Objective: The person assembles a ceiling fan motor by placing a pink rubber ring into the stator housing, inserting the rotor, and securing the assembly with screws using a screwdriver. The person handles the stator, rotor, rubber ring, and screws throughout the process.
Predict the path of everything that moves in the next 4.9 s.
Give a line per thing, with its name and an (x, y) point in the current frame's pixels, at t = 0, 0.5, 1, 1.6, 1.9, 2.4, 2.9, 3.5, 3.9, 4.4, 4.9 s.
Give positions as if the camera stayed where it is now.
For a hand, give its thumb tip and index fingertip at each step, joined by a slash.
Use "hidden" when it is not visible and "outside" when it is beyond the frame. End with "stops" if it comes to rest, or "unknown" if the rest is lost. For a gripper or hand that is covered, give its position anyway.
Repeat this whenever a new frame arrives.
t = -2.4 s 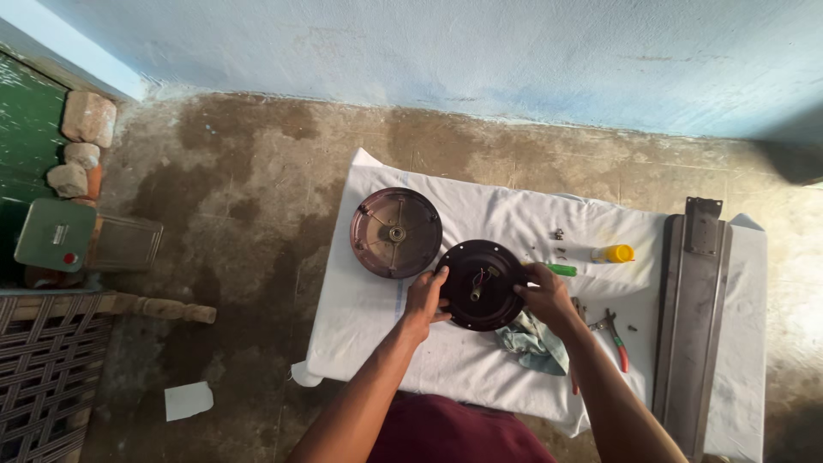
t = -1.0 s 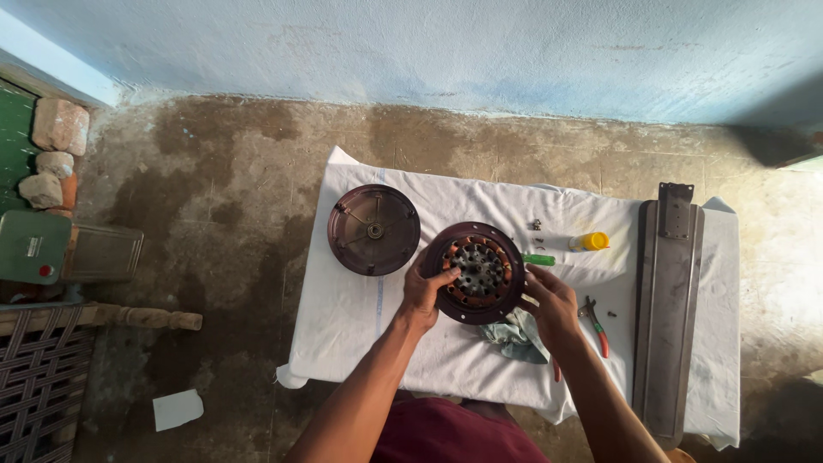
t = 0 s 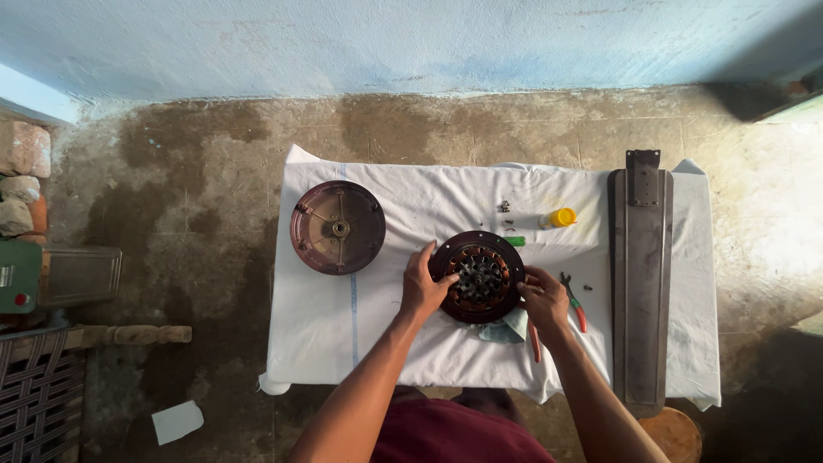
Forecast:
dark round motor cover with copper-wound stator and shaft: (477, 277) (484, 276) (485, 274) (491, 280) (491, 276) (485, 278) (485, 279) (470, 272) (467, 264) (457, 263) (451, 258)
green-handled screwdriver: (512, 240) (512, 240) (512, 240) (514, 235) (536, 238) (520, 252) stops
white tablecloth with a blue stripe: (492, 278) (492, 278) (492, 278) (492, 278) (492, 278) (492, 278) (492, 278) (506, 281) (500, 279) (509, 284) (509, 284)
left hand: (455, 274)/(434, 243) (458, 260)/(450, 235) (457, 264)/(449, 234) (467, 283)/(459, 237) (467, 279)/(456, 240) (462, 272)/(449, 251) (347, 286)/(333, 276) (266, 321)/(268, 327) (262, 325)/(263, 332) (276, 334)/(256, 360) (286, 338)/(255, 349)
right hand: (518, 282)/(520, 268) (521, 286)/(527, 277) (537, 258)/(533, 241) (534, 241)/(537, 237) (550, 254)/(559, 248) (527, 266)/(527, 265) (539, 265)/(536, 266) (522, 261)/(514, 265) (519, 255)/(513, 257) (505, 255)/(500, 261) (496, 255)/(489, 261)

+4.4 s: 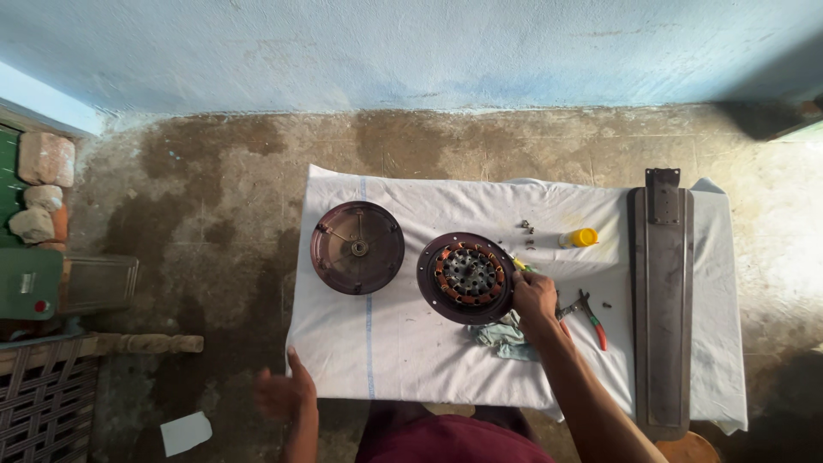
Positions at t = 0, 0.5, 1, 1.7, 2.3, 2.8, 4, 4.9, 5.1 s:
dark round motor cover with copper-wound stator and shaft: (467, 278) (459, 274) (463, 273) (461, 271) (443, 285) stops
maroon bowl-shaped motor housing: (358, 247) (358, 247) (356, 256) (353, 307) (348, 328) (345, 334) (342, 287) stops
pink rubber ring: hidden hidden hidden (359, 250) (359, 250) (358, 248) (367, 279) stops
left hand: (286, 347)/(265, 373) (297, 352)/(266, 362) (345, 282)/(331, 278) (326, 320)/(320, 307) (335, 345)/(328, 333) (335, 347)/(328, 334) (333, 296)/(326, 283) (332, 299)/(331, 277) (331, 301)/(332, 277)
right hand: (515, 271)/(509, 277) (505, 271)/(499, 276) (504, 264)/(489, 265) (502, 261)/(490, 265) (380, 242)/(390, 220) (380, 228)/(383, 221) (389, 260)/(394, 251) stops

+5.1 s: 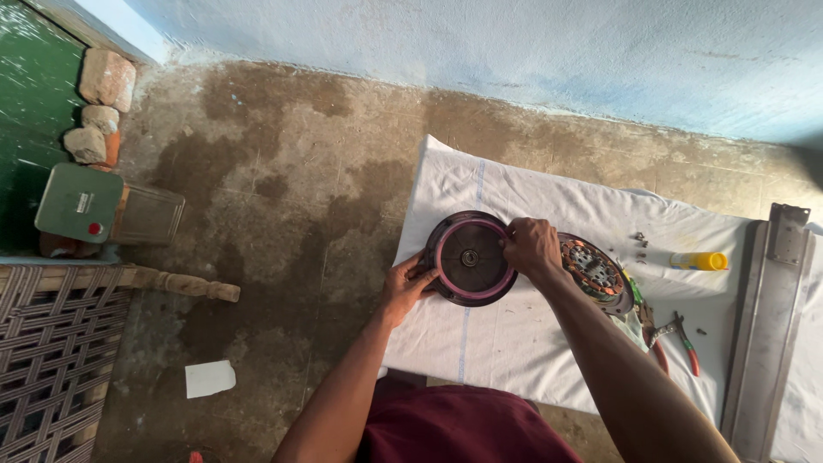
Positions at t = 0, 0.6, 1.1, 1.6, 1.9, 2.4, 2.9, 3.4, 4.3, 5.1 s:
pink rubber ring: (475, 258) (464, 257) (465, 258) (465, 258) (467, 258) (469, 258) (469, 258) (471, 264) (470, 265) (461, 268)
left hand: (437, 272)/(433, 249) (434, 271)/(430, 253) (429, 268)/(428, 251) (429, 268)/(428, 250) (427, 266)/(426, 250) (429, 265)/(427, 253) (430, 264)/(429, 251) (430, 264)/(431, 253) (439, 268)/(438, 264) (435, 264)/(428, 258)
right hand: (501, 241)/(509, 235) (456, 303)/(453, 218) (456, 304)/(454, 218) (454, 304)/(454, 218) (457, 307)/(454, 217) (461, 304)/(457, 218) (461, 308)/(458, 222) (463, 310)/(467, 228) (594, 321)/(586, 340) (494, 276)/(502, 275)

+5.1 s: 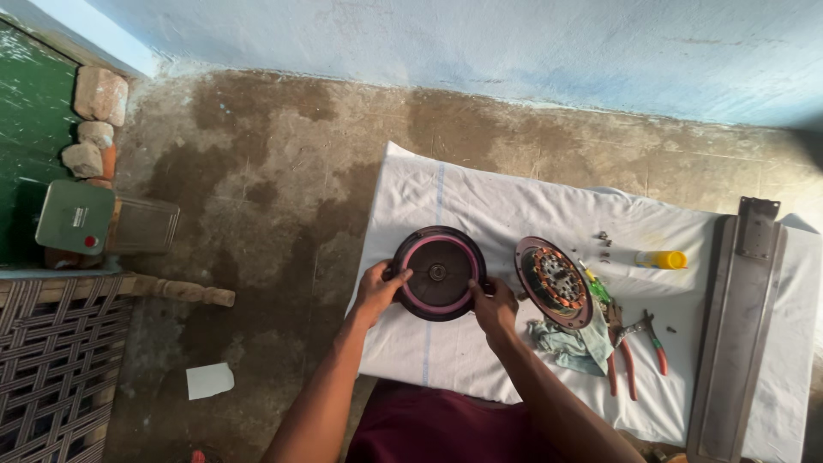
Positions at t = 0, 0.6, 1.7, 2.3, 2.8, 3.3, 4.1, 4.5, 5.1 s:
dark round motor cover with copper-wound stator and shaft: (554, 282) (554, 282) (552, 280) (552, 279) (556, 268) (542, 289) (523, 288) (509, 289) (499, 285)
maroon bowl-shaped motor housing: (438, 273) (436, 274) (443, 268) (446, 271) (442, 257) (471, 262) (501, 286) (482, 274) (488, 286)
pink rubber ring: (438, 274) (437, 274) (443, 269) (449, 272) (446, 258) (477, 263) hidden hidden hidden
left hand: (410, 272)/(405, 265) (412, 280)/(406, 268) (414, 257)/(409, 260) (429, 266)/(422, 262) (421, 263)/(422, 252) (467, 263)/(461, 240) (493, 271)/(502, 247) (506, 290)/(487, 252) (463, 270)/(468, 261)
right hand: (470, 281)/(481, 280) (462, 296)/(476, 279) (522, 296)/(539, 289) (541, 300)/(543, 289) (556, 289)/(549, 289) (550, 300)/(556, 304) (546, 291)/(553, 298) (527, 289)/(537, 295) (539, 266)/(518, 273)

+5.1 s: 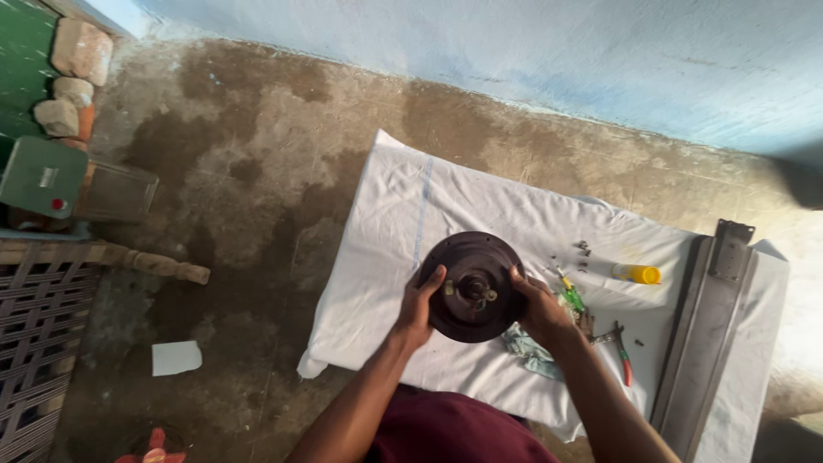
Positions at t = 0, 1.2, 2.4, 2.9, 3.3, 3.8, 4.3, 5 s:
dark round motor cover with copper-wound stator and shaft: (473, 287) (497, 292) (469, 282) (467, 285) (465, 283) (464, 283) (469, 284) (470, 278)
left hand: (441, 267)/(448, 259) (480, 279)/(464, 271) (440, 243)/(439, 260) (446, 242)/(436, 266) (439, 248)/(430, 258) (425, 268)/(413, 274) (455, 241)/(456, 229) (448, 243)/(453, 228)
right hand: (518, 270)/(497, 275) (532, 252)/(500, 259) (508, 260)/(501, 267) (500, 258)/(507, 278) (486, 266)/(507, 268) (501, 284)/(514, 285) (503, 299)/(512, 286) (507, 293)/(516, 273)

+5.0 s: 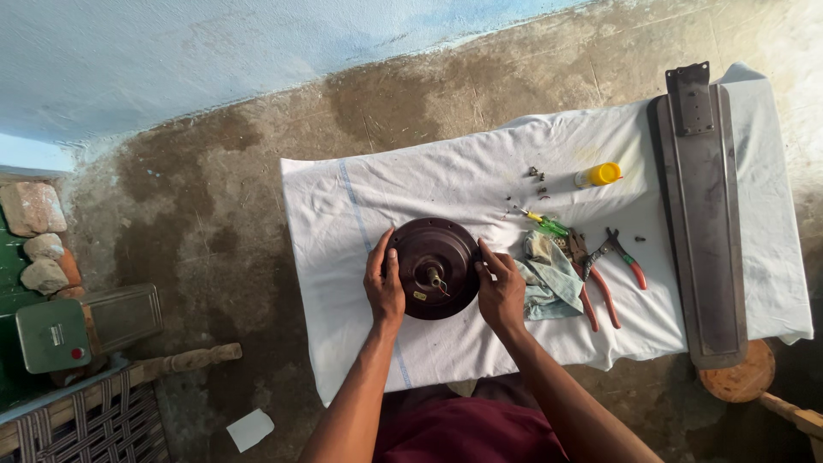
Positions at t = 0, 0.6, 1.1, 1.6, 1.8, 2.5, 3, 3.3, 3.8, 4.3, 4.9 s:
small metal screw: hidden hidden hidden (537, 177) (539, 176) (472, 210) (455, 224) stops
right hand: (479, 264)/(480, 239) (479, 266)/(480, 242) (550, 205)/(553, 195) (550, 180)/(543, 169) (546, 183)/(543, 171) (477, 211)/(471, 203) (464, 223)/(456, 220) (459, 224)/(456, 223) (460, 223)/(469, 221) (457, 230)/(456, 230) (457, 223)/(455, 221)

